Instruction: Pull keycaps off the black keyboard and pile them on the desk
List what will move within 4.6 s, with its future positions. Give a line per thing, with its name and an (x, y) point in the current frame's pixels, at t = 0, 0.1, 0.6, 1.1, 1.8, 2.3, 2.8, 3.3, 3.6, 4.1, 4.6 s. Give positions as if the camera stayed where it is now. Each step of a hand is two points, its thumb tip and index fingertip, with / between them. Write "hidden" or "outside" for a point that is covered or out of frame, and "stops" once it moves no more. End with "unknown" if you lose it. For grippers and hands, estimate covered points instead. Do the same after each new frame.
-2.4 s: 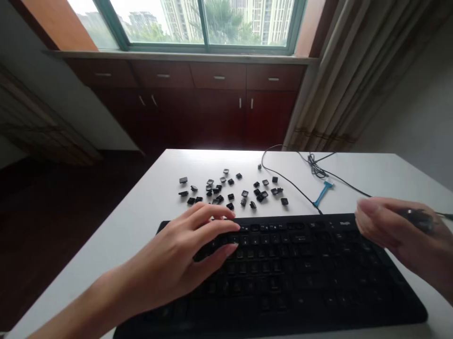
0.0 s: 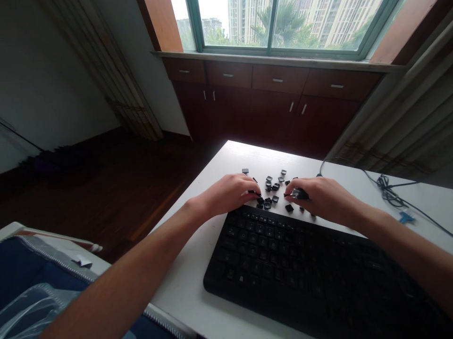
black pen-shaped tool: (300, 194) (299, 193) (301, 193) (310, 198) (312, 199) (344, 237) (356, 325) (358, 331) (356, 322) (353, 319) (352, 321)
small black keycap: hidden (288, 194) (288, 192) (289, 193) (291, 197) (307, 226) (303, 276) (303, 278) (304, 279) (304, 281) (306, 282)
small black keycap: hidden hidden (257, 192) (260, 184) (256, 183) (246, 182) hidden hidden hidden (247, 183) (247, 183)
left hand: (257, 197)/(262, 196) (258, 196)/(263, 196) (258, 197)/(266, 195) (264, 192)/(270, 183) (262, 195)/(261, 185) (255, 190)/(254, 185) (254, 191)/(257, 190) (254, 194)/(255, 194) (260, 191)/(262, 190) (302, 291)/(297, 289) (310, 297)/(304, 288)
right hand: (289, 197)/(288, 196) (289, 197)/(285, 191) (287, 198)/(282, 194) (291, 200)/(282, 192) (291, 206)/(289, 196) (319, 238)/(310, 231) (330, 296)/(307, 281) (333, 298)/(311, 288) (334, 295)/(311, 281) (330, 297)/(310, 286) (326, 300)/(310, 294)

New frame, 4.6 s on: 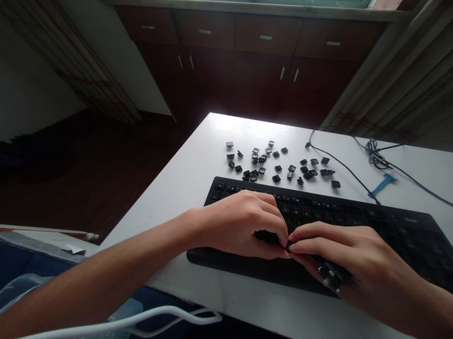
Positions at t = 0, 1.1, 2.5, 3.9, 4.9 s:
black pen-shaped tool: (330, 273) (363, 253) (303, 190) (300, 277) (319, 265)
small black keycap: hidden hidden (264, 179) (259, 240) hidden
left hand: (291, 258)/(286, 251) (256, 170)/(260, 166) (258, 177)/(258, 178) (257, 248)/(258, 243) (256, 249)/(261, 243)
right hand: (308, 258)/(292, 255) (308, 219)/(352, 280) (283, 189)/(267, 183) (281, 254)/(263, 249) (285, 254)/(285, 261)

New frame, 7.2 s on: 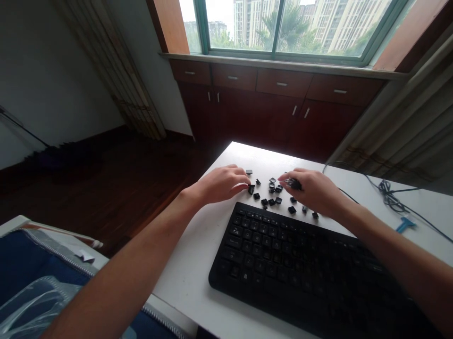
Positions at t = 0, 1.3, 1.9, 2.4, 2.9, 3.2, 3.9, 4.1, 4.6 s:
black pen-shaped tool: (294, 184) (327, 193) (362, 215) (357, 220) stops
wide black keycap: (249, 171) (249, 171) (249, 173) (257, 176) (262, 179) (264, 182) (242, 175) (242, 177) hidden
left hand: (247, 187)/(252, 188) (243, 179)/(253, 174) (248, 178)/(250, 174) (255, 181)/(258, 172) (259, 185)/(263, 177) (260, 188)/(264, 180) (243, 182)/(247, 176) (245, 186)/(250, 178) (251, 190)/(253, 185)
right hand: (284, 183)/(280, 182) (304, 198)/(308, 198) (336, 220)/(337, 219) (337, 221)/(330, 217) (339, 219)/(335, 216) stops

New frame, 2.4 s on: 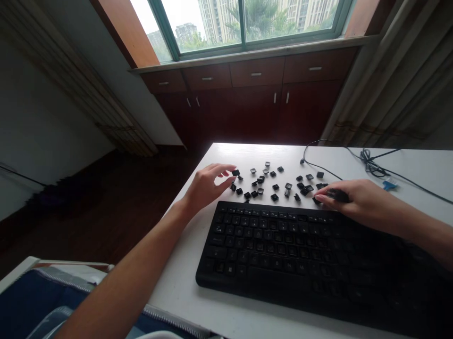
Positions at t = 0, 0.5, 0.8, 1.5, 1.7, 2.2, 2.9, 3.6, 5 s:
black pen-shaped tool: (338, 195) (340, 192) (338, 192) (341, 193) (341, 193) (341, 193) (344, 187) hidden (248, 213)
wide black keycap: (236, 172) (239, 175) (241, 177) (223, 174) (223, 176) hidden hidden hidden hidden
small black keycap: (316, 200) (317, 197) (316, 196) (318, 197) (318, 197) (318, 198) (332, 199) hidden hidden
left hand: (235, 178)/(236, 168) (238, 181)/(241, 172) (239, 183)/(242, 175) (225, 181)/(229, 174) (228, 184)/(232, 176) (234, 187)/(236, 182) (235, 187)/(236, 181) (249, 189)/(254, 178) (235, 248)/(241, 238)
right hand: (318, 200)/(315, 197) (319, 198)/(318, 195) (319, 197)/(318, 195) (319, 197)/(322, 195) (319, 197)/(322, 195) (320, 197)/(322, 195) (318, 189)/(334, 198) unknown

